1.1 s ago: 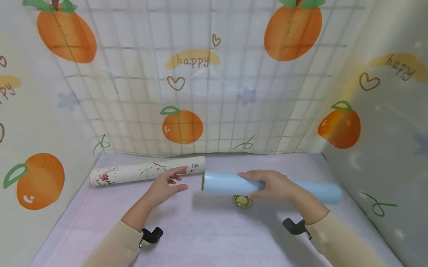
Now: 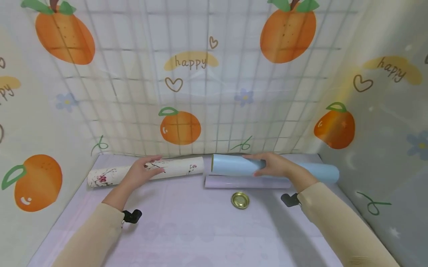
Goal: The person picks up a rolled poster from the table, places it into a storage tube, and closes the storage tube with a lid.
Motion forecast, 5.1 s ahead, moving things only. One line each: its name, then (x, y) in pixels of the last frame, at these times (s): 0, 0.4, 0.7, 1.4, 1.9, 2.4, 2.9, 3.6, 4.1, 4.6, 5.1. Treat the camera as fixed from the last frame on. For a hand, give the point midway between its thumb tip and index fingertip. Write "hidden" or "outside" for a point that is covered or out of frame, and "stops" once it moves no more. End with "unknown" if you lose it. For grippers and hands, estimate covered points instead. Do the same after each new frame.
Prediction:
white floral storage tube: (146, 171) (146, 171) (146, 171) (146, 171) (146, 171) (146, 171) (146, 171) (146, 172) (144, 178) (145, 183) (142, 186)
rolled lavender poster: (248, 182) (248, 182) (248, 182) (248, 182) (248, 182) (248, 182) (248, 182) (247, 182) (247, 182) (249, 183) (259, 184)
left hand: (180, 161) (176, 160) (173, 160) (170, 162) (171, 163) (172, 166) (172, 166) (172, 168) (172, 172) (173, 176) (171, 179)
right hand: (260, 165) (258, 163) (256, 163) (257, 161) (259, 159) (258, 168) (260, 173) (260, 179) (260, 180) (261, 181) (271, 181)

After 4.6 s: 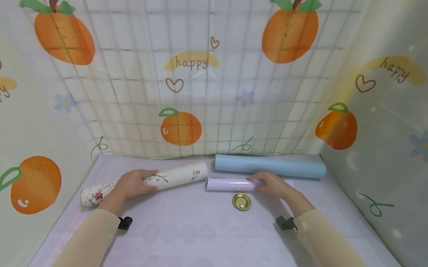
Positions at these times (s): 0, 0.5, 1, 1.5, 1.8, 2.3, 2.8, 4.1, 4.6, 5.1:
white floral storage tube: (145, 184) (143, 187) (145, 189) (147, 190) (149, 189) (152, 191) (156, 192) stops
rolled lavender poster: (251, 185) (261, 185) (264, 184) (263, 183) (261, 184) (259, 186) (251, 187) (239, 187) stops
right hand: (262, 182) (273, 182) (277, 183) (276, 183) (275, 184) (270, 186) (263, 186) (259, 183) (274, 178) (280, 177)

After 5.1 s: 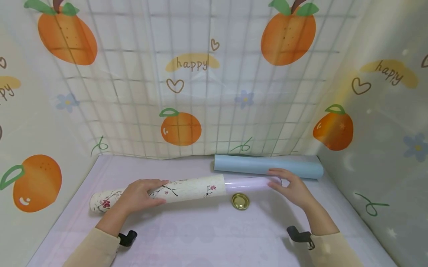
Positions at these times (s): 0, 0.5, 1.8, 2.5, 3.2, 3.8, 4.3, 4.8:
white floral storage tube: (158, 194) (158, 193) (163, 194) stops
rolled lavender poster: (237, 185) (236, 185) (221, 187) (221, 186) (221, 186) (200, 190) hidden hidden
right hand: (279, 177) (281, 178) (260, 182) (263, 176) (262, 180) (254, 184) (246, 186) (247, 185)

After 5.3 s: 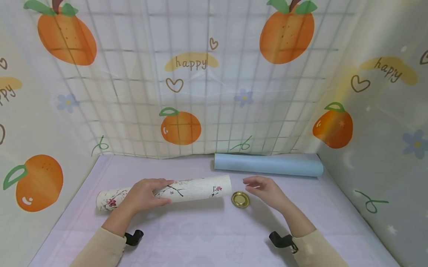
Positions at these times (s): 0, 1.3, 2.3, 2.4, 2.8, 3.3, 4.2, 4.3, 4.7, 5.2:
round gold lid: (240, 200) (241, 199) (240, 199) (240, 199) (242, 196) (246, 187) (237, 184) (236, 184) (234, 184) (233, 185)
right hand: (256, 183) (255, 191) (250, 197) (250, 197) (252, 195) (255, 185) (247, 182) stops

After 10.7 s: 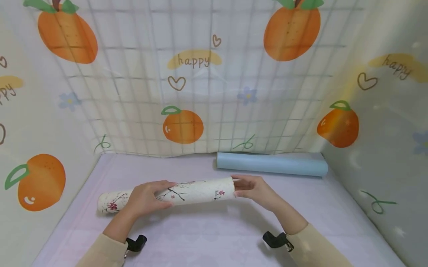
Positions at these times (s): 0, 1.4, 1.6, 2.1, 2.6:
white floral storage tube: (167, 195) (155, 183) (152, 180) (148, 173) (152, 171)
round gold lid: (233, 186) (217, 171) (214, 168) hidden hidden
left hand: (190, 191) (180, 177) (178, 175) (174, 169) (178, 167)
right hand: (245, 183) (253, 184) (259, 184) (267, 181) (272, 180)

